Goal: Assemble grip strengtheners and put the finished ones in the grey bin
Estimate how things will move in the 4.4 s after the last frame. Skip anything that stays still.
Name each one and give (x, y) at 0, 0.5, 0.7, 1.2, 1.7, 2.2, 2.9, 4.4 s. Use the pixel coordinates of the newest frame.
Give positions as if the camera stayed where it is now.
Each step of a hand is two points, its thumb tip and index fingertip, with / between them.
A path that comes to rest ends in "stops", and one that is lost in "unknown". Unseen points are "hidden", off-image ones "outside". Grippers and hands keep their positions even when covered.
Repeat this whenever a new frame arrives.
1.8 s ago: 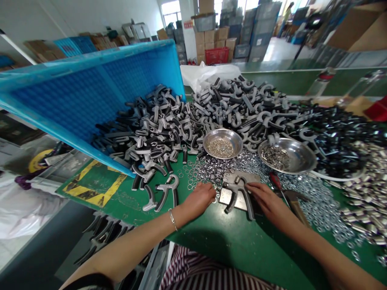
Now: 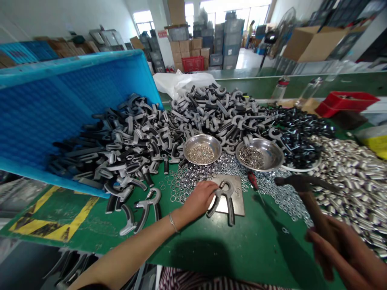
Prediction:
grey and black grip strengthener: (224, 198) (222, 199) (223, 198) (224, 197) (224, 197) (226, 196) (227, 195) (151, 201)
wooden-handled claw hammer: (317, 216) (244, 197) (242, 197) (265, 209) (268, 209) (273, 208) (275, 202) hidden
left hand: (215, 195)/(220, 189) (214, 194)/(212, 191) (215, 195)/(212, 191) (197, 153)/(196, 155) (216, 166)/(217, 166) (221, 177)/(222, 180) (220, 181)/(220, 174) (145, 194)/(145, 186)
right hand: (308, 237)/(302, 220) (253, 206)/(255, 215) (253, 207)/(256, 214) (263, 221)/(256, 226) (258, 219)/(258, 226) (257, 220)/(259, 228) (261, 214)/(260, 221) unknown

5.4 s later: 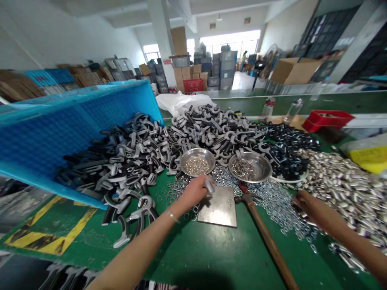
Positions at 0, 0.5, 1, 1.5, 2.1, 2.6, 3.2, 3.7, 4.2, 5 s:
grey and black handle half: (209, 186) (222, 190) (210, 203) (201, 221) (199, 224) (210, 218) (211, 221) (209, 221) (217, 234) (203, 213)
silver metal spring: hidden (254, 203) (229, 210) (215, 224) (224, 224) (221, 222) (225, 218) (220, 219) (220, 223) (195, 202)
left hand: (209, 186)/(212, 185) (221, 184)/(222, 186) (220, 202)/(220, 201) (212, 221)/(211, 220) (210, 231)/(207, 212) (212, 225)/(210, 213) (213, 226)/(209, 215) (211, 227)/(207, 215) (219, 243)/(219, 228) (201, 202)/(203, 208)
right hand: (293, 197)/(300, 200) (255, 205)/(250, 204) (232, 209)/(231, 209) (219, 220)/(221, 227) (224, 219)/(227, 223) (223, 217)/(226, 218) (219, 218)/(224, 221) (217, 215)/(222, 218) (217, 222)/(221, 226) (219, 207)/(216, 206)

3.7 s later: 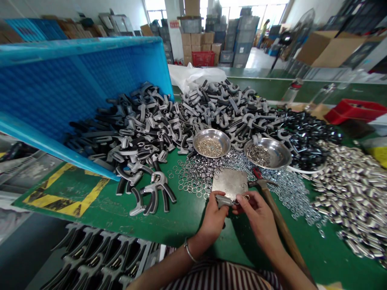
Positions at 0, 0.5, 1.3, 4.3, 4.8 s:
grey and black handle half: (224, 201) (233, 213) (222, 193) (236, 200) (234, 206)
silver metal spring: (241, 200) (240, 204) (215, 182) (225, 185) (228, 194)
left hand: (226, 206)/(222, 196) (236, 221)/(235, 208) (221, 183)/(222, 189) (235, 191)/(229, 192) (232, 198)/(228, 201)
right hand: (238, 196)/(241, 199) (238, 202)/(239, 207) (238, 188)/(234, 188) (254, 217)/(251, 207) (240, 207)/(234, 225)

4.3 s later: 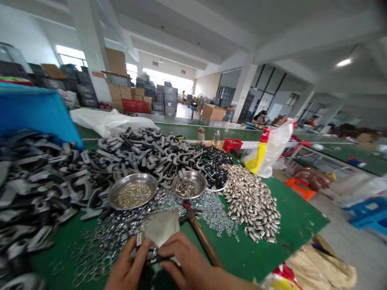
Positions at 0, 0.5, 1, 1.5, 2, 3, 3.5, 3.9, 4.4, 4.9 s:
grey and black handle half: (151, 252) (155, 260) (152, 268) (150, 270) (152, 271) (159, 262) (160, 268) (164, 260) (165, 238) (162, 231)
silver metal spring: (140, 239) (149, 246) (144, 248) (137, 253) (143, 254) (147, 249) (150, 262) (157, 251) (169, 221) (168, 219)
left hand: (150, 241)/(150, 243) (152, 250)/(149, 258) (149, 254)/(148, 259) (142, 255)/(140, 266) (146, 259)/(144, 269) (149, 249)/(152, 251) (155, 255)/(158, 258) (161, 246)/(163, 249) (173, 224)/(168, 223) (189, 188)/(187, 187)
right hand: (165, 264)/(166, 252) (158, 258)/(154, 289) (150, 281)/(157, 282) (149, 283)/(156, 276) (148, 278)/outside (152, 275)/(162, 270) (163, 256)/outside (166, 254)/(164, 279) (180, 252)/(178, 258) (208, 247)/(207, 238)

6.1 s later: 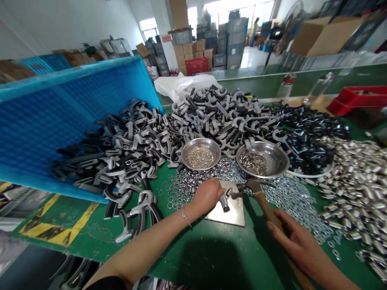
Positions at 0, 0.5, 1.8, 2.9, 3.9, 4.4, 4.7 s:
wooden-handled claw hammer: (270, 215) hidden (274, 230) stops
grey and black handle half: (224, 201) (223, 202) (230, 197) (235, 255) outside outside (222, 211)
silver metal spring: (229, 192) hidden (243, 195) (230, 232) outside (258, 283) (228, 198)
grey and black hooked handle half: hidden hidden (186, 121) (220, 253) (237, 269) (244, 265) (219, 192)
left hand: (225, 189)/(220, 191) (230, 211)/(217, 179) (184, 123)/(183, 122) (222, 229)/(224, 237) outside/(239, 283) (241, 284)/(244, 265) (228, 195)/(224, 195)

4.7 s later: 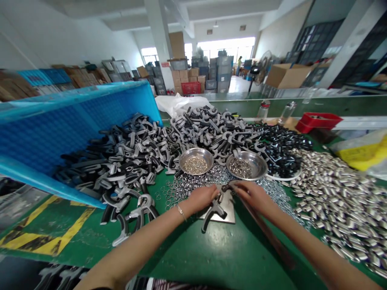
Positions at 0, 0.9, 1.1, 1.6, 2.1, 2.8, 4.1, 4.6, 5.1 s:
wooden-handled claw hammer: (261, 226) (261, 226) (261, 226) (261, 226) (246, 210) (246, 206) (238, 204) (262, 236) (262, 236)
grey and black handle half: (216, 209) (216, 207) (216, 207) (216, 207) (215, 207) (216, 207) (219, 209) (223, 209) (225, 211)
grey and black hooked handle half: (213, 194) (212, 197) (212, 197) (212, 197) (212, 197) (210, 196) (212, 202) (213, 209) (214, 207)
red-handled screwdriver: (243, 188) (243, 188) hidden hidden hidden hidden hidden (243, 187) (237, 176)
left hand: (221, 193)/(217, 195) (240, 163)/(239, 164) (229, 163)/(231, 163) (188, 195)/(189, 193) (203, 193)/(204, 191) (203, 188)/(204, 187) (215, 208)/(210, 183) (211, 202)/(208, 190) (215, 207)/(212, 195)
right hand: (238, 189)/(235, 188) (246, 160)/(243, 160) (240, 177)/(236, 176) (225, 190)/(227, 195) (230, 195)/(230, 190) (246, 210)/(244, 207) (236, 209)/(235, 211) (243, 188)/(247, 188) (229, 180)/(230, 181)

